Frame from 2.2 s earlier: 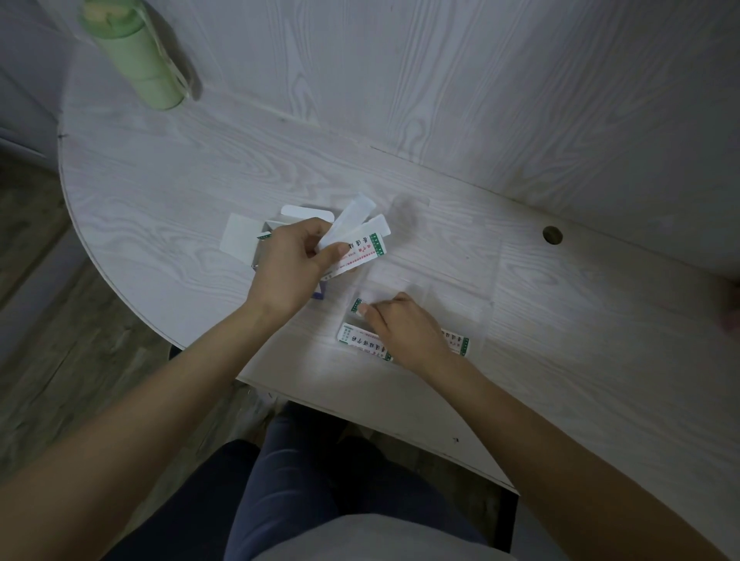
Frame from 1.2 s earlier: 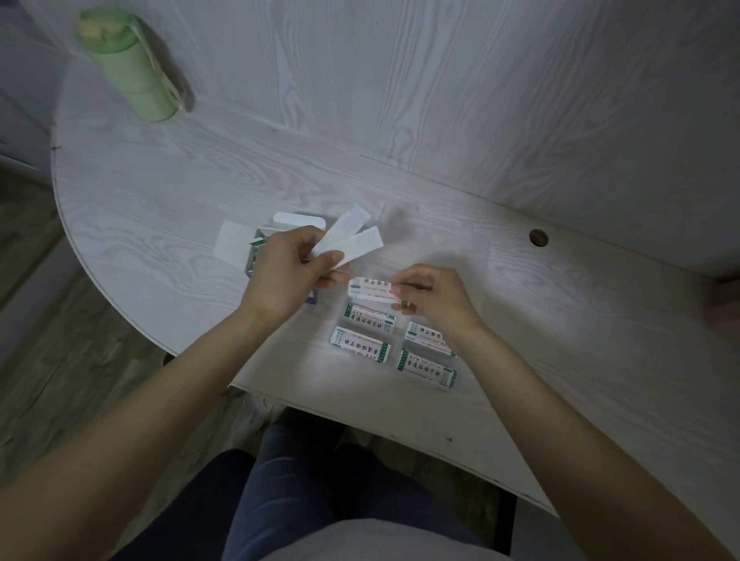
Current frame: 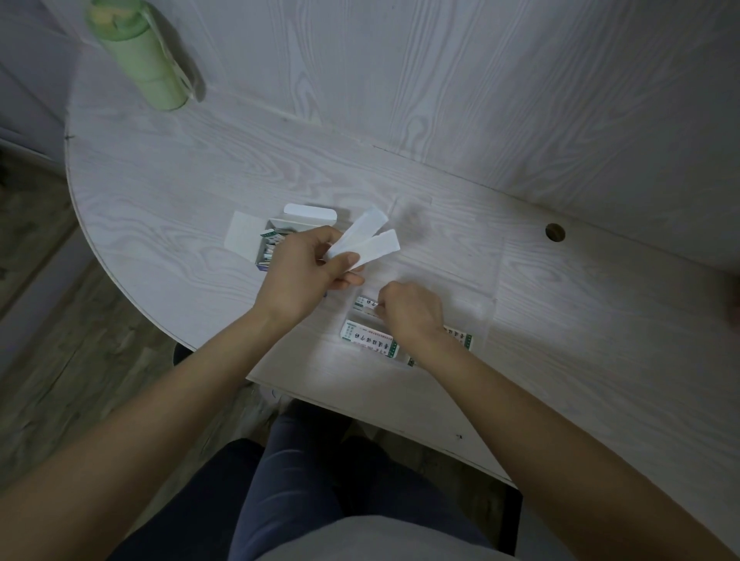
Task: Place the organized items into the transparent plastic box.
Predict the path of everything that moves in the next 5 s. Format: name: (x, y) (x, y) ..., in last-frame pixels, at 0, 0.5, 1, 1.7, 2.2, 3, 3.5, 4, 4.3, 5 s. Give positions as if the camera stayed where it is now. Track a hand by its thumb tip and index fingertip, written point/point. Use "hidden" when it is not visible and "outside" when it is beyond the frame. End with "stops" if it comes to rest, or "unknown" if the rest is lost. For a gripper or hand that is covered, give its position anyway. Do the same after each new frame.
green and white wrapped bandage: (372, 305) (385, 313) (385, 313) hidden hidden hidden hidden hidden hidden hidden
pair of wrapped bandages: (363, 241) (381, 252) (395, 289) (381, 315) stops
left hand: (354, 254)/(358, 252) (369, 259)/(375, 263) (383, 289)/(388, 274) (359, 296)/(380, 288) (359, 299)/(374, 297) (309, 254)/(317, 244) (270, 256)/(284, 252) (276, 226)/(289, 237) (279, 222)/(288, 223) (232, 158)/(246, 161)
right hand: (382, 300)/(386, 302) (393, 260)/(392, 244) (404, 288)/(402, 273) (414, 311)/(400, 315) (413, 307)/(405, 319) (360, 243)/(349, 233) (320, 239)/(312, 227) (312, 224)/(305, 222) (321, 235)/(307, 224) (323, 175)/(315, 171)

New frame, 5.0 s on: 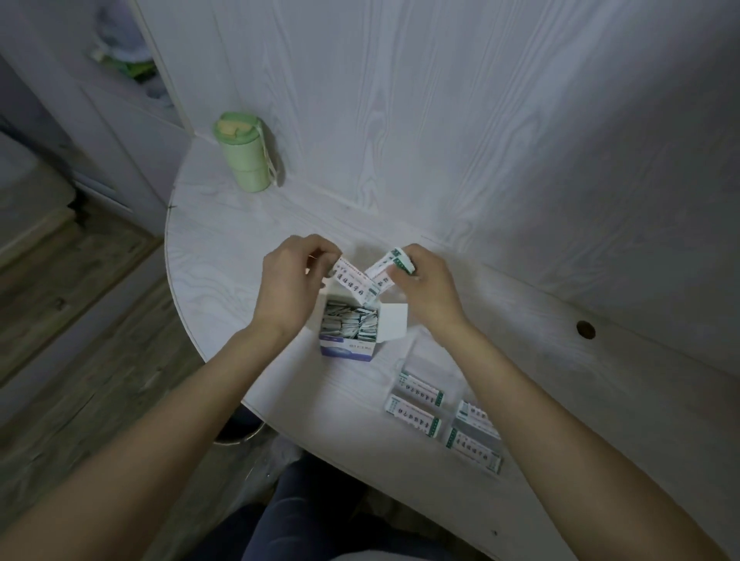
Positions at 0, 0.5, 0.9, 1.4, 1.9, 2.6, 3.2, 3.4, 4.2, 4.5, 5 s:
green and white wrapped bandage: (353, 280) (430, 312) (434, 337) (428, 381) (418, 389) stops
bunch of wrapped bandages: (388, 268) (448, 303) (479, 342) (460, 372) (433, 381) (439, 385) (477, 355) (464, 362) (414, 337) (412, 329) (417, 330)
green and white wrapped bandage: hidden hidden hidden hidden hidden hidden hidden hidden (448, 375) (422, 382) (426, 380)
left hand: (327, 252)/(337, 255) (403, 289)/(412, 299) (411, 316)/(419, 324) (413, 362)/(423, 362) (396, 368)/(425, 364) (400, 373)/(422, 370) (472, 338)/(476, 377) (469, 357)/(481, 377) (411, 340)/(410, 343) (411, 334)/(413, 333) (415, 334)/(420, 333)
right hand: (393, 269)/(388, 265) (431, 294)/(433, 294) (453, 341)/(454, 347) (448, 381)/(461, 395) (444, 387)/(448, 391) (456, 389)/(458, 394) (488, 335)/(456, 324) (470, 339)/(447, 329) (463, 379)/(470, 370) (443, 375)/(433, 371) (445, 369)/(439, 372)

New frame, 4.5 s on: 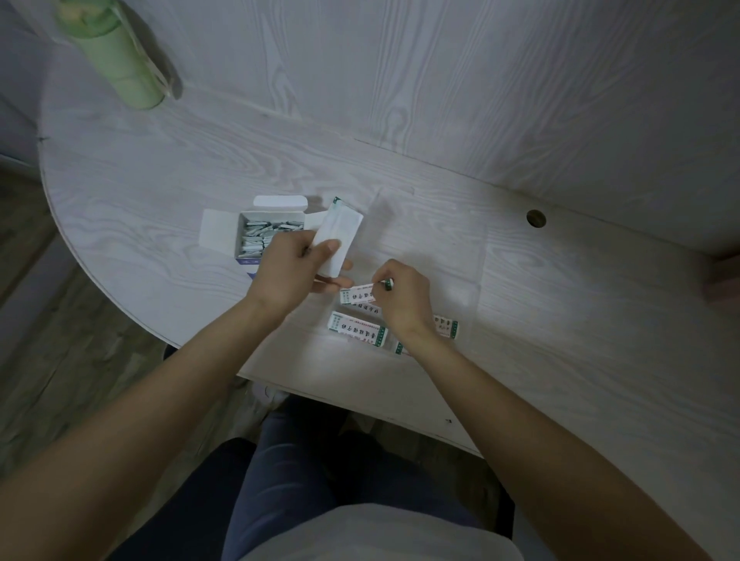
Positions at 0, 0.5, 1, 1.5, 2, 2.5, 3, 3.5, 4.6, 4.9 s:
bunch of wrapped bandages: (336, 236) (341, 235) (336, 234) (336, 231) (349, 235) (345, 227) (334, 219) (343, 230) (314, 221) (312, 220)
green and white wrapped bandage: hidden hidden hidden hidden (358, 256) (367, 255) (366, 255) (369, 253) (359, 296) (356, 295)
green and white wrapped bandage: hidden hidden hidden hidden hidden hidden hidden (352, 231) (326, 224) (325, 223)
left hand: (333, 240)/(340, 241) (337, 239)/(345, 239) (333, 238)/(343, 239) (335, 236)/(342, 241) (358, 242)/(361, 241) (355, 248)/(357, 231) (344, 235)/(348, 226) (345, 238)/(361, 244) (310, 228)/(322, 232) (311, 226)/(323, 232)
right hand: (384, 283)/(374, 281) (386, 277)/(380, 281) (369, 286)/(373, 289) (369, 290)/(370, 288) (363, 239)/(361, 231) (370, 245)/(370, 239) (369, 244)/(369, 227) (374, 236)/(382, 237) (376, 289)/(360, 290) (380, 293)/(366, 298)

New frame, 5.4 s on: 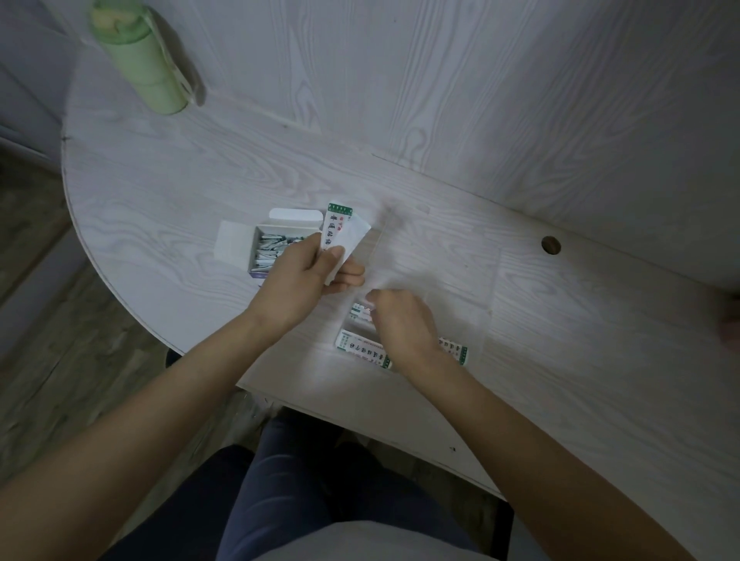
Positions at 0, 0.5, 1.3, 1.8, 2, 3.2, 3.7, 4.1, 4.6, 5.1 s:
bunch of wrapped bandages: (335, 235) (357, 240) (351, 245) (353, 254) (357, 259) (347, 257) (350, 262) (352, 247) (359, 252) (357, 245)
green and white wrapped bandage: (350, 241) (370, 266) (377, 312) (369, 315) (383, 321) hidden hidden hidden hidden hidden
green and white wrapped bandage: hidden hidden hidden hidden (366, 266) (368, 315) (379, 319) stops
green and white wrapped bandage: hidden hidden hidden hidden hidden (354, 263) (354, 274) (364, 268) (376, 263) (376, 279)
left hand: (337, 243)/(351, 245) (361, 255)/(374, 258) (349, 256)/(360, 268) (352, 272)/(362, 273) (360, 286)/(368, 283) (339, 258)/(348, 265) (348, 265)/(353, 268) (353, 261)/(360, 261) (357, 261)/(367, 254) (351, 256)/(362, 254)
right hand: (392, 311)/(381, 320) (382, 253)/(381, 251) (393, 308)/(389, 306) (382, 305)/(378, 306) (368, 281)/(371, 253) (388, 309)/(381, 312) (375, 258)/(369, 256) (378, 264)/(375, 258) (393, 264)/(391, 260) (393, 287)/(390, 272)

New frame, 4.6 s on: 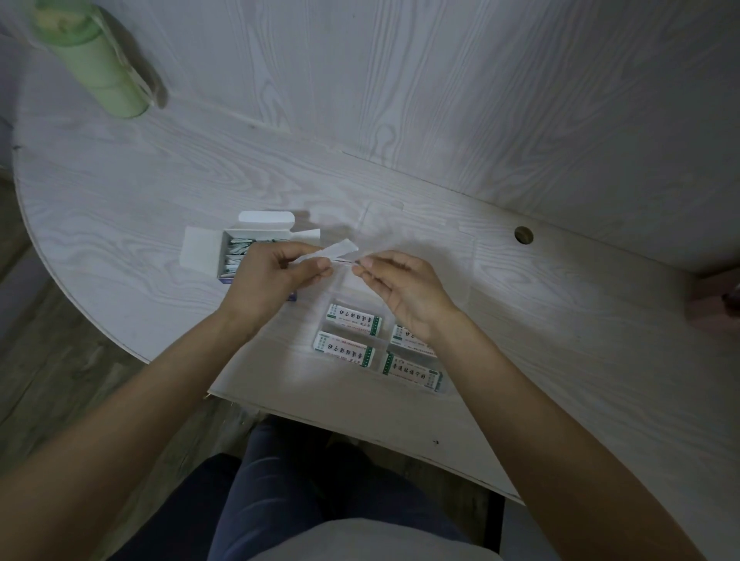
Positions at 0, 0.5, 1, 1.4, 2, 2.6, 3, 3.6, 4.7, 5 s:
bunch of wrapped bandages: (327, 252) (326, 245) (324, 247) (320, 246) (346, 295) (354, 320) stops
green and white wrapped bandage: (347, 263) (349, 279) (352, 313) (345, 317) (355, 321) hidden hidden hidden hidden hidden
left hand: (327, 261)/(336, 254) (321, 256)/(332, 254) (319, 255)/(329, 257) (313, 254)/(324, 256) (346, 299)/(346, 278) (333, 296)/(351, 289) (329, 299)/(348, 297) (345, 281)/(359, 272) (238, 280)/(242, 248) (240, 279)/(241, 244)
right hand: (364, 263)/(362, 258) (366, 285)/(363, 270) (375, 302)/(358, 298) (371, 313)/(360, 308) (366, 299)/(363, 290) (378, 311)/(377, 312) (376, 319)/(377, 312) (365, 290)/(364, 274) (272, 241)/(268, 240) (269, 250)/(266, 253)

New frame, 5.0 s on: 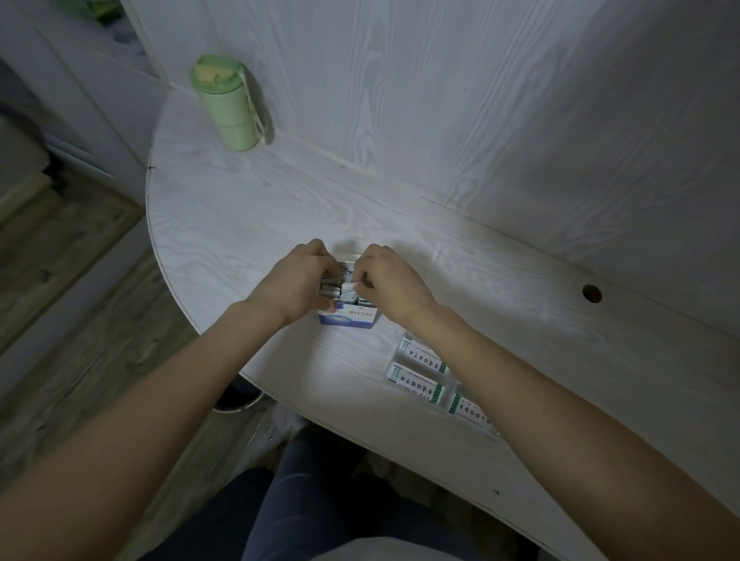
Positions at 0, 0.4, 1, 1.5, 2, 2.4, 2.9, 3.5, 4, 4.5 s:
bunch of wrapped bandages: hidden hidden (360, 275) (391, 243) (430, 262) (450, 286) (470, 284) (476, 294) (486, 301) (488, 300)
green and white wrapped bandage: hidden hidden hidden hidden (464, 246) (496, 297) (510, 343) (486, 354) (484, 355) (492, 357)
left hand: (334, 305)/(337, 273) (334, 304)/(337, 270) (335, 305)/(339, 274) (381, 256)/(375, 252) (436, 268)/(440, 280) (447, 289)/(448, 298) (466, 288)/(465, 290) (472, 298)/(471, 299) (484, 305)/(482, 301) (485, 305)/(482, 304)
right hand: (362, 281)/(357, 284) (372, 288)/(365, 285) (375, 269)/(373, 272) (404, 245)/(409, 242) (462, 253)/(455, 254) (517, 294)/(518, 290) (515, 347)/(513, 338) (512, 357)/(496, 351) (504, 355)/(492, 360) (495, 358)/(492, 361)

